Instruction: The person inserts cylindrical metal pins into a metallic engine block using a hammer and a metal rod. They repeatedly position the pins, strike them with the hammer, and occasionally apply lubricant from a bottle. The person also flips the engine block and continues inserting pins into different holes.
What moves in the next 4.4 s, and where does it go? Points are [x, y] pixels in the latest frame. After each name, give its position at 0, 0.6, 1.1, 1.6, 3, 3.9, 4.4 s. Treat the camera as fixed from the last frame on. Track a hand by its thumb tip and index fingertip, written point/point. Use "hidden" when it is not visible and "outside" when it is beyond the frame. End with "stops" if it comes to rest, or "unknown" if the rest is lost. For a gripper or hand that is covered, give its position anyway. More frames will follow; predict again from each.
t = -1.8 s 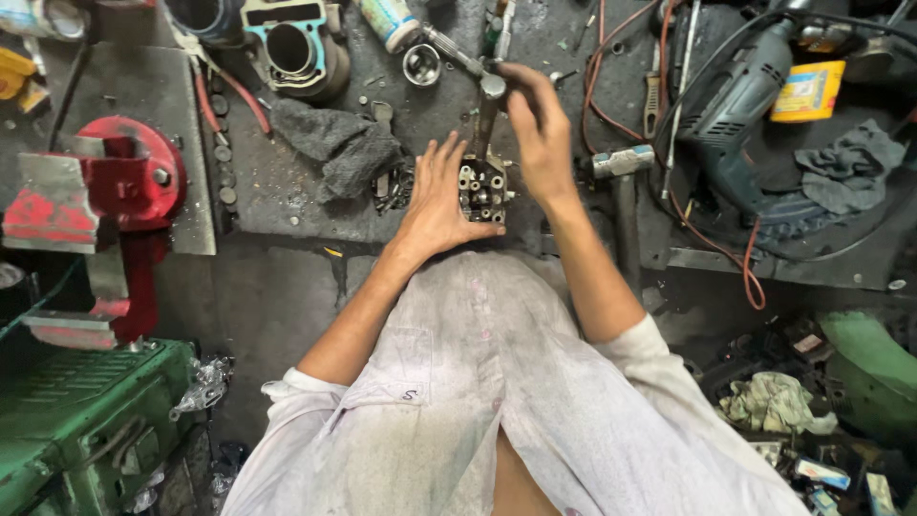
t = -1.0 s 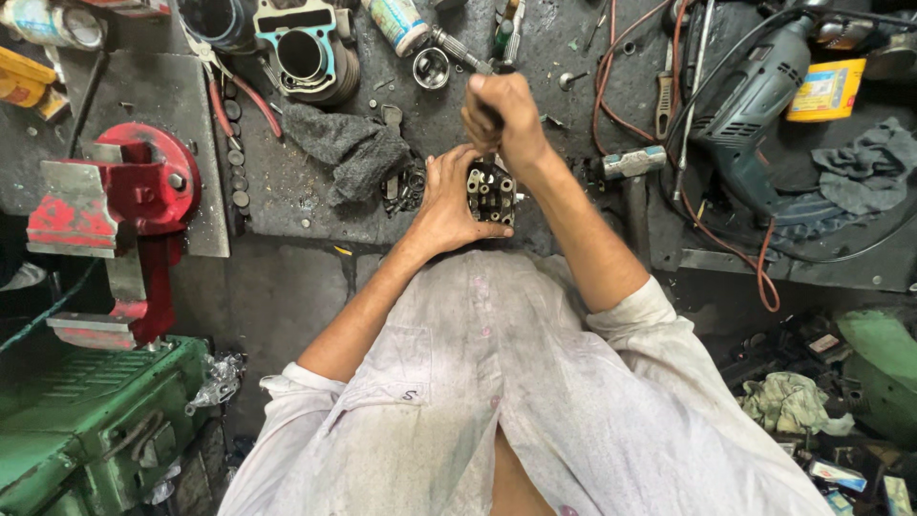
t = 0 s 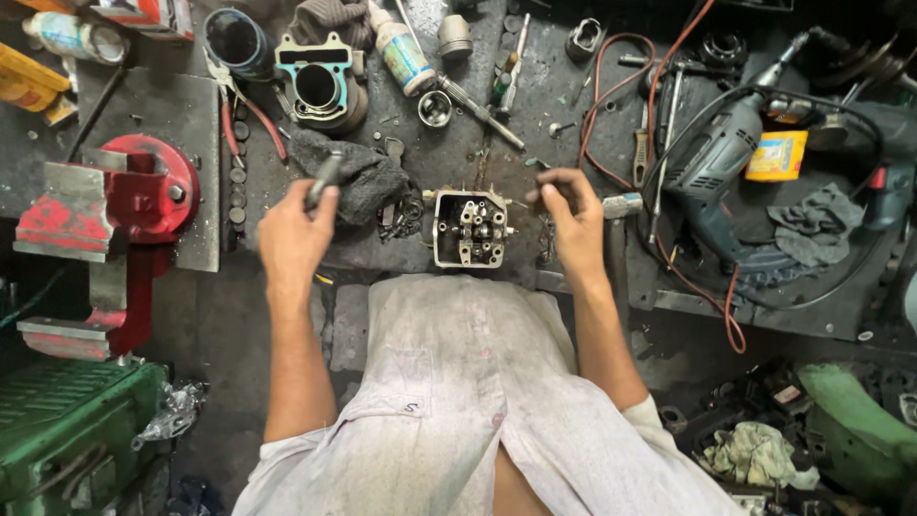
dark grey rag: [358, 178] [358, 178] [358, 178] [358, 178] [358, 178] [363, 209] [380, 173]
knurled steel punch rod: [322, 182] [269, 167] [270, 166] [272, 174] stops
knurled steel punch rod: [481, 113] [481, 113] [473, 110] [478, 122] [277, 221] [221, 235] [226, 241]
left hand: [331, 192]/[316, 187] [286, 173]/[265, 156] [284, 188]/[270, 176] [301, 170]/[290, 157] [257, 180]/[291, 187] [238, 183]/[277, 221] [201, 180]/[240, 225]
right hand: [545, 187]/[539, 179] [531, 128]/[531, 120] [497, 126]/[506, 115] [496, 133]/[499, 135] [385, 214]/[377, 184] [375, 242]/[368, 202] [382, 191]/[394, 139]

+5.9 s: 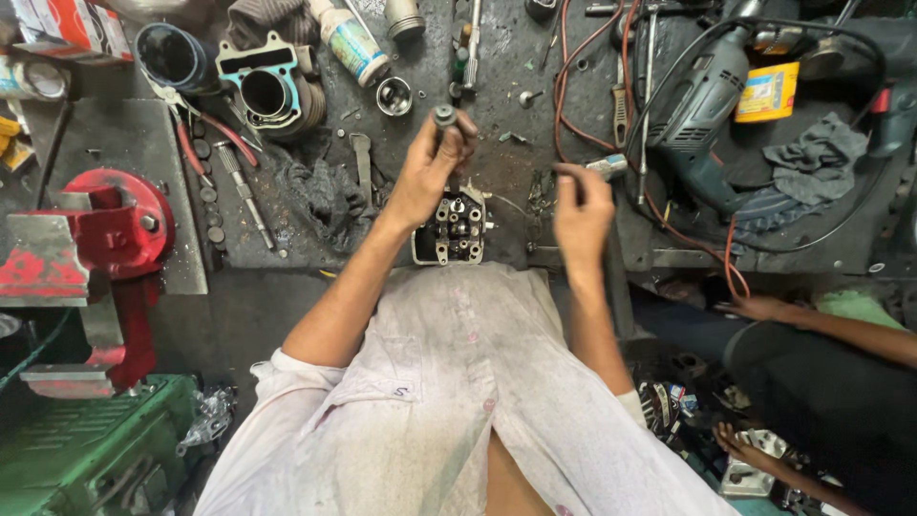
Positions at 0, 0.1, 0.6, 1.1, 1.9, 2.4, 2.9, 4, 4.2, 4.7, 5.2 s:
hammer with dark handle: [609, 208] [609, 208] [604, 208] [604, 209] [604, 231] [590, 223] [591, 175] [584, 200] [574, 205] [611, 108] [567, 183]
knurled steel punch rod: [447, 139] [455, 141] [459, 152] [451, 142] [460, 153] [461, 152] [465, 150] [460, 144] [462, 146] stops
left hand: [452, 133]/[469, 134] [460, 139]/[476, 145] [465, 149]/[476, 156] [478, 133]/[469, 152] [491, 148]/[470, 171] [492, 146]/[471, 169] [495, 150]/[472, 172] [486, 146]/[480, 166] [490, 147]/[479, 170] [498, 152]/[478, 174] [494, 155]/[473, 176]
right hand: [563, 180]/[561, 170] [602, 185]/[605, 175] [605, 203]/[622, 190] [580, 196]/[610, 194] [591, 248]/[582, 224] [576, 224]/[563, 204] [555, 107]/[520, 120] [534, 136]/[511, 151] [532, 147]/[514, 163] [636, 29]/[579, 47] [527, 117]/[509, 138]

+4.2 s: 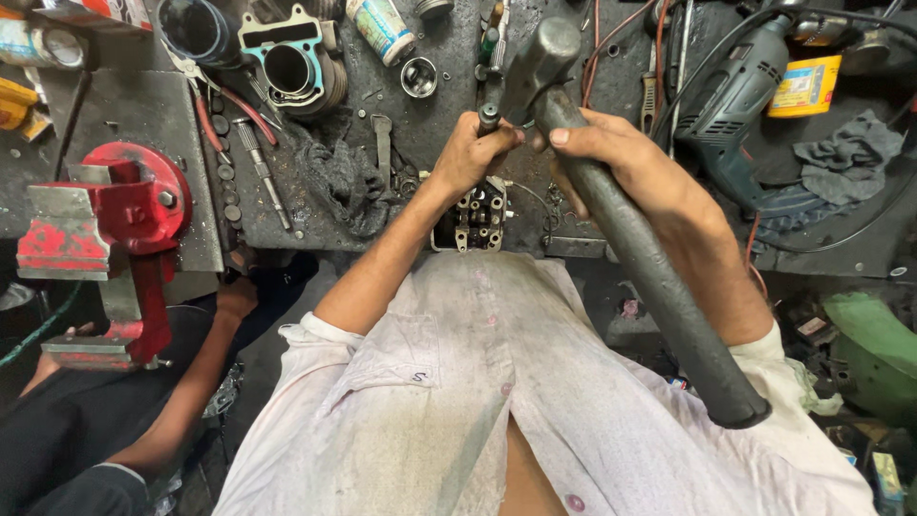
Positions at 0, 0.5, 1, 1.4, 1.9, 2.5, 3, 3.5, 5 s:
hammer with dark handle: [609, 198] [676, 99] [599, 182] [803, 142] [816, 141] [616, 195] [621, 204] [625, 212] [625, 212]
knurled steel punch rod: [487, 132] [494, 136] [494, 136] [492, 136] [499, 138] [457, 128] [391, 173] [476, 111] [471, 114]
left hand: [516, 133]/[504, 157] [524, 139]/[502, 161] [520, 142]/[497, 162] [520, 142]/[495, 165] [525, 147]/[501, 167] [490, 124]/[472, 147] [406, 175]/[399, 152] [464, 129]/[491, 102] [482, 218]/[461, 155]
right hand: [568, 136]/[546, 151] [712, 14]/[639, 32] [568, 104]/[544, 125] [882, 159]/[817, 21] [809, 112]/[751, 36] [590, 131]/[565, 150] [601, 210]/[629, 192] [543, 187]/[549, 172] [490, 194]/[479, 181]

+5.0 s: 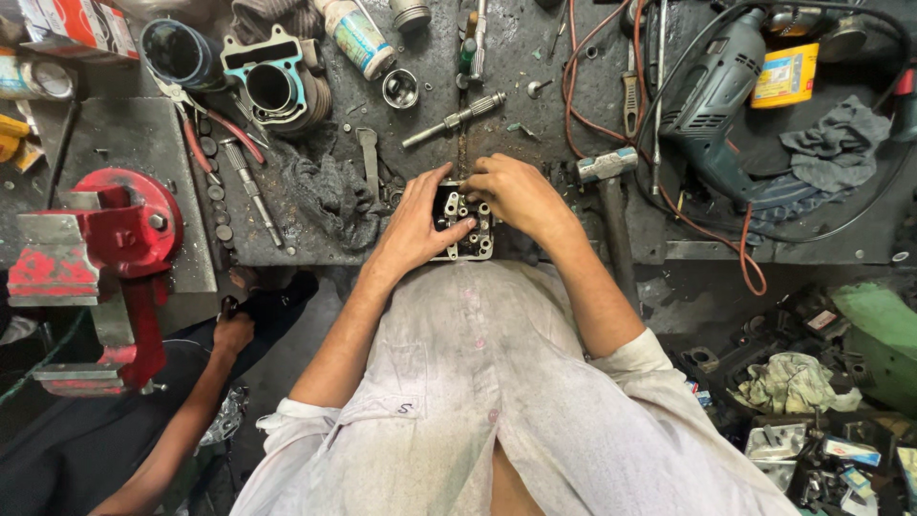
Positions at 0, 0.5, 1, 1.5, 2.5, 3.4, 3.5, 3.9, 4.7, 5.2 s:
metal engine block (cylinder head): [457, 222] [458, 224] [458, 222] [458, 216] [465, 187] stops
tapered steel punch rod: hidden hidden hidden hidden hidden [517, 20] [549, 27] [508, 167] [490, 179] [474, 175]
left hand: [472, 224]/[447, 162] [471, 219]/[455, 172] [428, 200]/[403, 181] [434, 194]/[425, 194] [384, 206]/[378, 200] [332, 210]/[324, 196] [336, 210]/[326, 196] [419, 187]/[416, 168] [474, 195]/[481, 168] [471, 195]/[466, 171]
right hand: [478, 199]/[466, 187] [473, 195]/[466, 186] [513, 188]/[514, 180] [495, 186]/[500, 195] [494, 217]/[486, 215] [514, 15]/outside [551, 10]/outside [521, 144]/[545, 120] [592, 155]/[597, 140] [592, 205]/[628, 193]

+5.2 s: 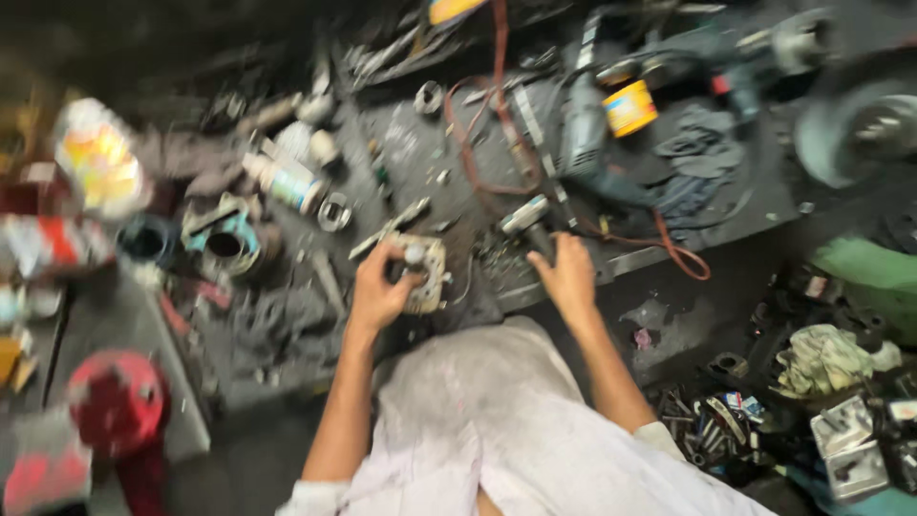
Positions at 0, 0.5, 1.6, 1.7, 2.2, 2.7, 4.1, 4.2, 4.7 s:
metal engine block (cylinder head): [413, 272] [413, 272] [413, 272] [413, 272] [413, 272] [413, 272] [345, 364] [351, 364] [375, 335]
hammer with dark handle: [545, 247] [515, 272] [479, 307] [482, 305] [522, 266] [530, 244] stops
tapered steel punch rod: [414, 259] [415, 262] [417, 269] [415, 268] [372, 230] [361, 222] [354, 232] stops
left hand: [418, 277]/[406, 258] [408, 279]/[407, 261] [413, 282]/[412, 264] [414, 283]/[412, 264] [378, 243]/[377, 230] [374, 240]/[368, 219] [297, 388]/[284, 342] [303, 387]/[291, 343] [325, 340]/[343, 296]
right hand: [529, 252]/[554, 232] [504, 258]/[495, 233] [456, 295]/[451, 252] [457, 297]/[452, 256] [511, 262]/[517, 221] [517, 246]/[523, 222] [413, 305]/[412, 292] [415, 308]/[413, 297] [451, 294]/[443, 275]

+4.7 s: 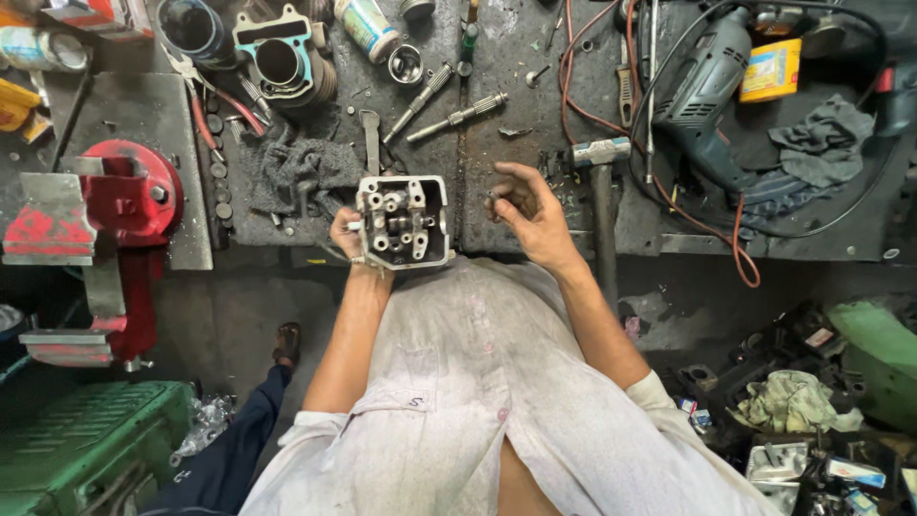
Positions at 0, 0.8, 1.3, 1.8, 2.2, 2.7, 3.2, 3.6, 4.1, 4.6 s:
metal engine block (cylinder head): [403, 221] [486, 213] [467, 193] stops
small cylindrical metal pin: hidden hidden hidden hidden [509, 143] [494, 154] [377, 143] [428, 140] [445, 146] [394, 134]
left hand: [354, 206]/[385, 168] [435, 192]/[470, 152] [419, 158]/[395, 123] [424, 166]/[419, 142] [478, 161]/[483, 153] [482, 167]/[484, 165] [370, 152]/[374, 153] [420, 144]/[432, 154] [435, 158]/[433, 146] [398, 142]/[398, 127]
right hand: [498, 206]/[498, 183] [534, 187]/[505, 179] [531, 164]/[533, 159] [546, 150]/[544, 143] [513, 143]/[504, 136] [492, 159]/[494, 110] [542, 115]/[548, 103] [476, 147]/[471, 137] [530, 60]/[545, 40] [491, 129]/[489, 110]

